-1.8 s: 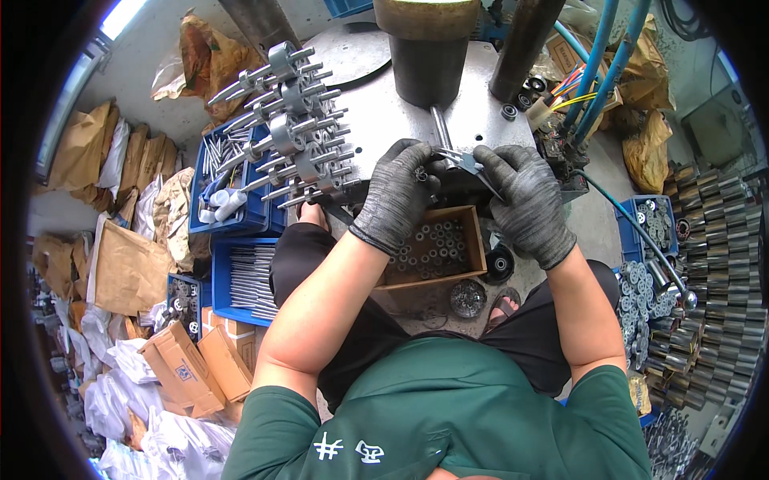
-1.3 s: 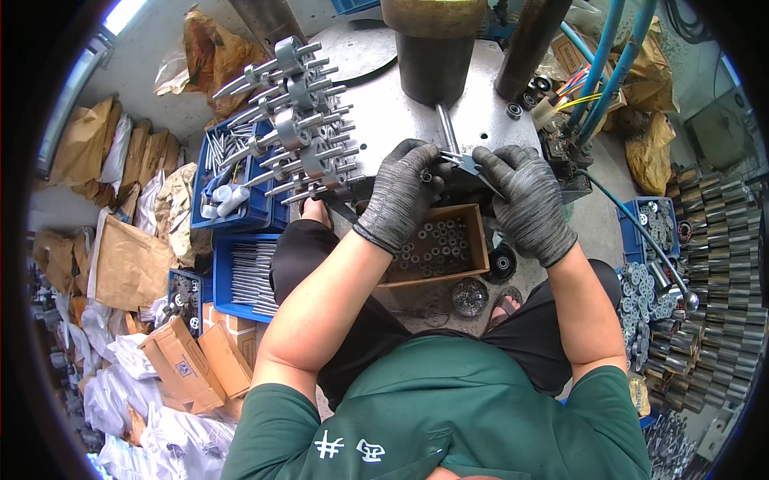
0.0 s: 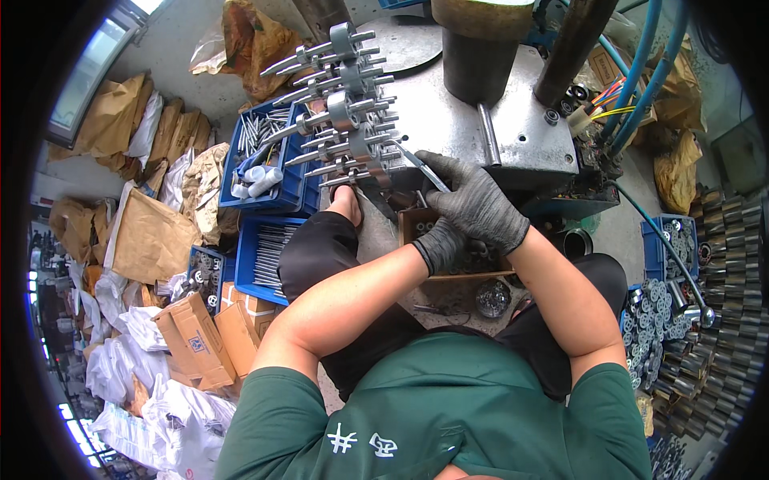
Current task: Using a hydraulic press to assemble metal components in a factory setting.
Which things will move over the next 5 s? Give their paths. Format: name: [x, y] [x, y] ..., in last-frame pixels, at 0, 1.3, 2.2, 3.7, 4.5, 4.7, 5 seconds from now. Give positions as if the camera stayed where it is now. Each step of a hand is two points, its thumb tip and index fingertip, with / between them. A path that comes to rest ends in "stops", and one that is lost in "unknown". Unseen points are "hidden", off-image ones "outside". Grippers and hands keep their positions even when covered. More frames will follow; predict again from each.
snap ring pliers: [418, 164] [528, 155] [542, 150] [494, 150] [417, 126] stops
bunch of small retaining rings: hidden [497, 209] [494, 198] [470, 179] hidden hidden hidden
left hand: [440, 197]/[430, 196] [504, 187]/[503, 183] [503, 182]/[504, 177] [473, 160]/[477, 163] [461, 170]/[446, 164] [463, 164]/[450, 160] [459, 156]/[447, 156]
right hand: [427, 195]/[416, 157] [515, 192]/[519, 175] [523, 185]/[523, 169] [512, 187]/[503, 149] [428, 166]/[417, 124] [426, 167]/[415, 124] [418, 164]/[416, 118]

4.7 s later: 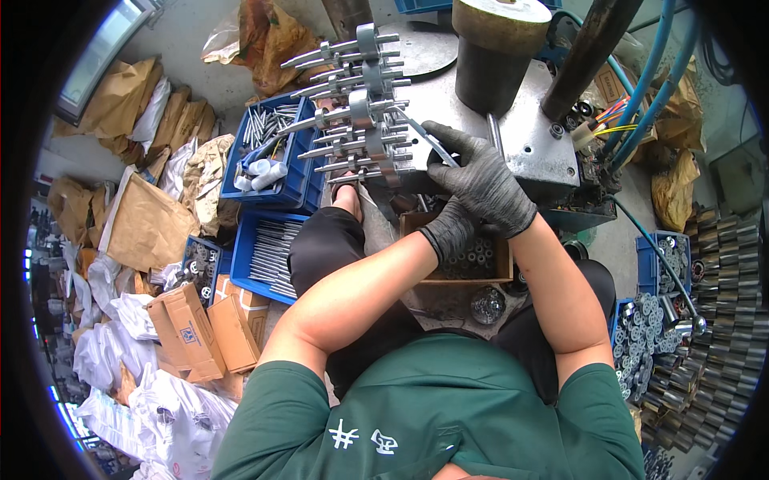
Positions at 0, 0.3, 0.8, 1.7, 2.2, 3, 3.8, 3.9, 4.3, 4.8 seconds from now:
snap ring pliers: [422, 131] [420, 131] [519, 126] [531, 158] [542, 162] [538, 161] [540, 165] [535, 162] [517, 168] [503, 175]
bunch of small retaining rings: hidden hidden hidden [506, 197] [505, 192] [510, 199] [483, 186] [480, 184] [465, 177] [461, 181]
left hand: [463, 171]/[451, 166] [462, 162]/[449, 162] [497, 186]/[503, 182] [503, 194]/[507, 188] [503, 190]/[503, 184] [506, 201]/[507, 195] [508, 191]/[511, 188] [504, 188]/[507, 185] [473, 157]/[477, 157] [467, 158]/[470, 158]
right hand: [431, 171]/[422, 128] [423, 167]/[424, 123] [497, 164]/[501, 142] [518, 192]/[516, 182] [516, 189]/[518, 181] [520, 196]/[519, 184] [515, 190]/[523, 177] [515, 188]/[523, 174] [529, 209]/[527, 160] [534, 200]/[517, 172]

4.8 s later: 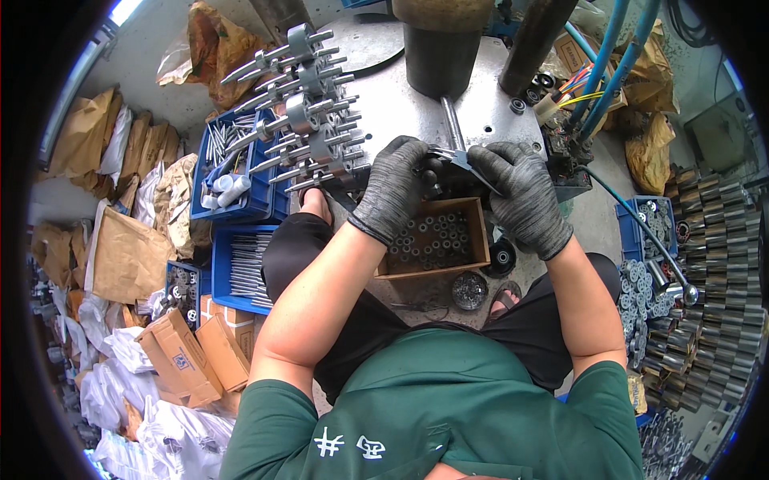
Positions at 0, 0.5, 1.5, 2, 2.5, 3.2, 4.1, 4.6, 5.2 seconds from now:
snap ring pliers: [461, 160] [460, 156] [369, 53] [355, 57] [527, 166] [511, 149] [470, 165] [471, 161] [385, 94]
left hand: [422, 146]/[426, 146] [420, 147]/[425, 149] [482, 183]/[486, 180] [478, 176]/[483, 178] [468, 170]/[480, 165] [475, 181]/[478, 176] [432, 154]/[435, 154] [428, 151]/[430, 151] [477, 189]/[482, 182]
right hand: [498, 181]/[476, 155] [496, 185]/[470, 153] [382, 85]/[374, 64] [380, 79]/[358, 76] [503, 180]/[503, 155] [489, 179]/[493, 165] [500, 192]/[485, 155] [502, 190]/[483, 155] [394, 128]/[388, 100]

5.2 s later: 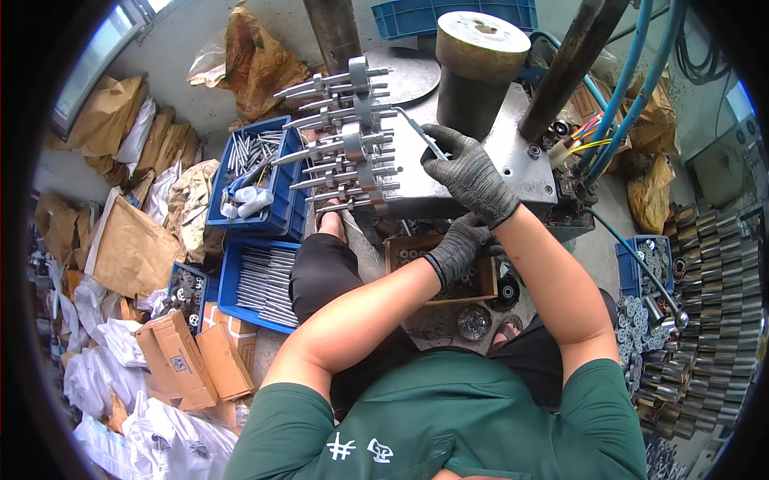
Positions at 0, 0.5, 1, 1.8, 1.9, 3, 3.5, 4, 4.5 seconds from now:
snap ring pliers: [422, 132] [414, 130] [418, 132] [509, 201] [509, 201] [500, 210] stops
left hand: [493, 225]/[497, 219] [498, 223]/[500, 224] [498, 215]/[505, 220] [468, 198]/[469, 196] [468, 198]/[468, 195] [464, 203]/[467, 198] [467, 204]/[467, 201] [473, 204]/[471, 197] [468, 198]/[465, 188]
right hand: [427, 164]/[423, 137] [418, 162]/[413, 136] [417, 170]/[416, 143] [524, 232]/[523, 195] [527, 231]/[523, 196] [525, 232]/[513, 204] stops

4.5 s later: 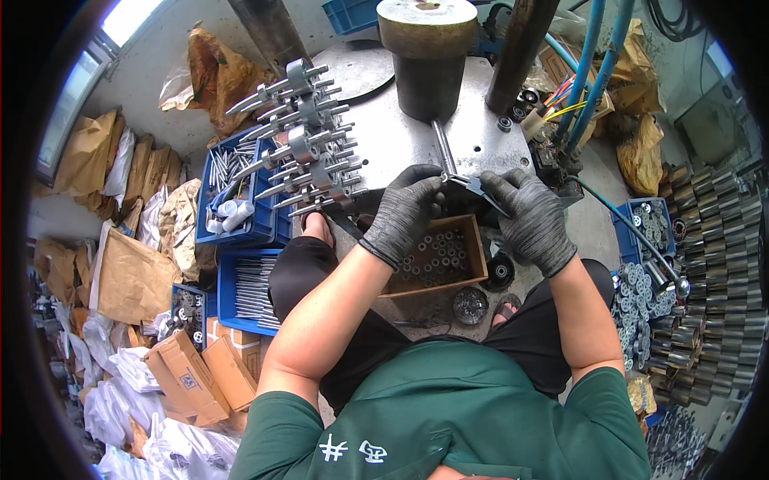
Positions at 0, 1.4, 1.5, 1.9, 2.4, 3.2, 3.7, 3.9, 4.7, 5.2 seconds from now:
snap ring pliers: [475, 186] [364, 99] [365, 99] [355, 102] [467, 140] [463, 185] [457, 184] [471, 173] [370, 105] [370, 104]
bunch of small retaining rings: [433, 204] hidden hidden hidden hidden [419, 195] [418, 195] [423, 201] hidden hidden
left hand: [437, 181]/[435, 172] [473, 209]/[475, 202] [472, 210]/[475, 204] [464, 199]/[467, 199] [450, 191]/[451, 181] [423, 172]/[422, 178] [422, 171]/[421, 176] [426, 181]/[429, 176] [467, 217]/[469, 208] [467, 216]/[474, 212]
right hand: [501, 207]/[488, 181] [369, 130]/[363, 106] [369, 134]/[364, 109] [350, 135]/[363, 103] [466, 188]/[468, 137] [496, 208]/[478, 179] [496, 206]/[471, 179] [484, 201]/[465, 159] [377, 134]/[368, 112] [381, 133]/[369, 108]

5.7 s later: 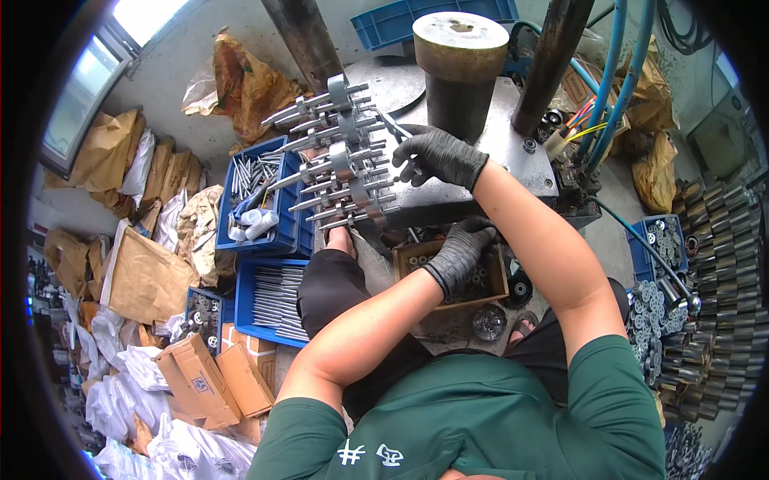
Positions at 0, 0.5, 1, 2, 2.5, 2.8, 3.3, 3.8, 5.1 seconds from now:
snap ring pliers: [394, 126] [440, 124] [499, 198] [484, 204] [418, 146] [411, 145] [406, 149] [457, 160] [485, 211]
left hand: [495, 230]/[498, 228] [490, 223]/[490, 218] [456, 201]/[455, 199] [451, 200]/[452, 198] [491, 236]/[495, 227] [489, 231]/[495, 226] [488, 232]/[489, 231] [491, 222]/[494, 219] [450, 199]/[451, 201]
right hand: [398, 154]/[391, 144] [441, 146]/[433, 145] [526, 231]/[512, 192] [516, 231]/[493, 200] [427, 176]/[418, 146] [421, 176]/[412, 145] [413, 183]/[403, 150] [461, 203]/[458, 168] [517, 230]/[496, 204]

